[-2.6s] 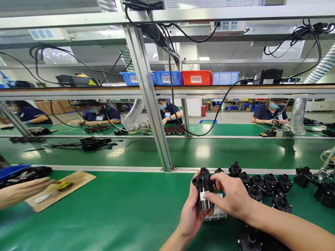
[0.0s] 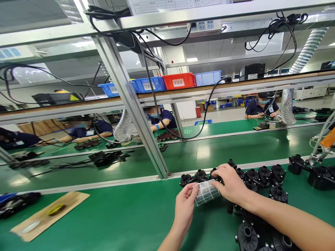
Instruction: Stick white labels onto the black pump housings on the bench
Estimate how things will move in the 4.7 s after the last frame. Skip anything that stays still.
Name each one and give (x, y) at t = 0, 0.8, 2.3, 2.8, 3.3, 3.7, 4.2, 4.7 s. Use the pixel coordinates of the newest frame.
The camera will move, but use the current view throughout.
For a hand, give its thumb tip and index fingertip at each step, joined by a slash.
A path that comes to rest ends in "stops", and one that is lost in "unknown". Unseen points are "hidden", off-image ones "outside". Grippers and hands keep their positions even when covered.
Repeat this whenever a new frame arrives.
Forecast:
roll of white labels: (207, 192) (207, 192) (216, 194) (214, 199) (212, 205) stops
black pump housing: (296, 165) (296, 165) (296, 165) (296, 165) (295, 162) (232, 176) (196, 189) (197, 191)
small white label: hidden hidden (208, 171) hidden hidden hidden (203, 179) (199, 194)
small white label: hidden hidden hidden hidden hidden hidden (213, 145) (204, 153)
left hand: (199, 185)/(199, 186) (196, 184)/(197, 187) (207, 190)/(206, 189) unknown
right hand: (214, 182)/(212, 177) (212, 182)/(211, 180) (211, 175)/(215, 149) (286, 152)/(279, 134) (294, 152)/(295, 135) (235, 157)/(242, 127) (208, 176)/(215, 149) (202, 191)/(207, 157)

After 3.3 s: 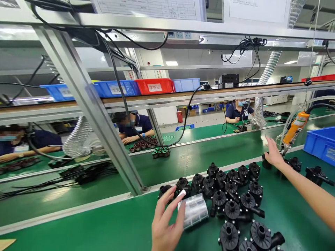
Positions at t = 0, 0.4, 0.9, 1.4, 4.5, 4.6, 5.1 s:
black pump housing: (267, 160) (211, 182) (175, 201) (176, 203) hidden hidden hidden
black pump housing: hidden hidden hidden hidden (228, 172) (215, 165) (217, 163)
small white label: hidden hidden (183, 189) (179, 206) hidden hidden hidden
small white label: hidden hidden hidden hidden hidden (226, 157) (221, 166)
small white label: hidden hidden (193, 152) (185, 161) hidden (231, 135) (223, 141)
left hand: (182, 204)/(185, 195) (200, 221)/(183, 191) (168, 199)/(184, 196) (170, 201)/(186, 200) (225, 176)/(223, 153) (201, 166)/(212, 150) (206, 157)/(210, 152)
right hand: (266, 152)/(266, 137) (216, 161)/(220, 132) (188, 185)/(196, 156) (183, 202)/(187, 165) (237, 151)/(243, 135) (234, 151)/(234, 139) (222, 160)/(224, 145)

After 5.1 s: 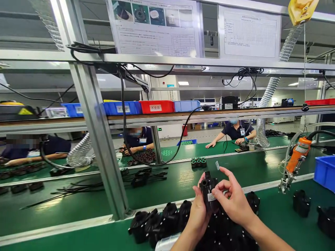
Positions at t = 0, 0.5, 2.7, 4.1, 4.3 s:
black pump housing: hidden hidden (245, 216) (221, 203) (230, 203)
small white label: (217, 165) (214, 171) (245, 165) (221, 210) hidden
left hand: (196, 183)/(204, 176) (195, 182)/(203, 176) (238, 217)/(236, 185) (202, 186)/(215, 179) (206, 195)/(217, 179)
right hand: (213, 190)/(218, 169) (212, 194)/(216, 175) (237, 192)/(245, 169) (223, 207)/(231, 187) (224, 219)/(227, 193)

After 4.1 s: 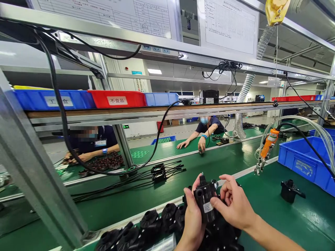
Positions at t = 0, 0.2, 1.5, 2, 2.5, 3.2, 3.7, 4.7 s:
black pump housing: (206, 200) (215, 197) hidden (210, 188) stops
black pump housing: (289, 190) (289, 190) (289, 190) (289, 190) (263, 200) (197, 190) (198, 192) (220, 181)
left hand: (187, 187)/(199, 177) (192, 197)/(202, 176) (211, 189)/(216, 183) (223, 198)/(225, 191) (232, 216)/(228, 193) (185, 179)/(194, 174) (184, 180)/(193, 176) (197, 188)/(200, 171)
right hand: (209, 203)/(216, 182) (211, 215)/(213, 189) unknown

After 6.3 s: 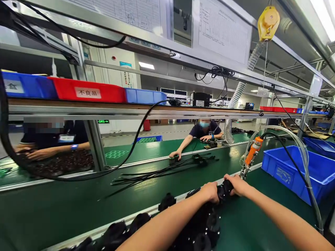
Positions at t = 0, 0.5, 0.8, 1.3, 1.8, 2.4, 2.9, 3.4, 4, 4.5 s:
black pump housing: (191, 196) (191, 196) (191, 196) (164, 209) (169, 188) (186, 176) (190, 175) hidden hidden hidden
black pump housing: (226, 188) (211, 163) (208, 163) (205, 168) hidden hidden hidden hidden hidden hidden
black pump housing: hidden hidden hidden (189, 209) (189, 174) (195, 170) (195, 170) hidden hidden hidden
black pump housing: hidden hidden hidden hidden (175, 217) (175, 217) (174, 219) (175, 183) (169, 179) (174, 178)
black pump housing: hidden hidden hidden hidden (191, 216) (191, 216) (191, 214) (187, 190) (183, 180) (189, 181)
right hand: (228, 192)/(226, 182) (216, 168)/(215, 162) (211, 166)/(210, 161) (191, 204)/(183, 208) (187, 179)/(188, 171) (219, 247)/(204, 228) (200, 235)/(188, 205) (189, 195)/(191, 186) (186, 177)/(187, 171) (188, 175)/(190, 171)

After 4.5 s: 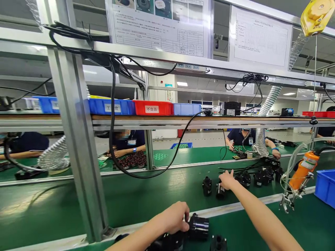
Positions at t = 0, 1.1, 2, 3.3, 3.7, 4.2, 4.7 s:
black pump housing: hidden hidden hidden hidden outside outside (175, 199)
black pump housing: (198, 227) (198, 230) (202, 180) hidden hidden hidden hidden
black pump housing: (218, 244) (219, 250) (220, 179) hidden hidden hidden hidden
black pump housing: hidden hidden hidden outside (231, 231) (214, 182) (211, 184)
left hand: (182, 233)/(187, 225) (209, 212)/(199, 216) (208, 183)/(208, 178) unknown
right hand: (219, 184)/(221, 179) outside (221, 187)/(221, 179) outside (227, 221)/(227, 223) (195, 189)/(198, 183) (188, 207)/(194, 195)

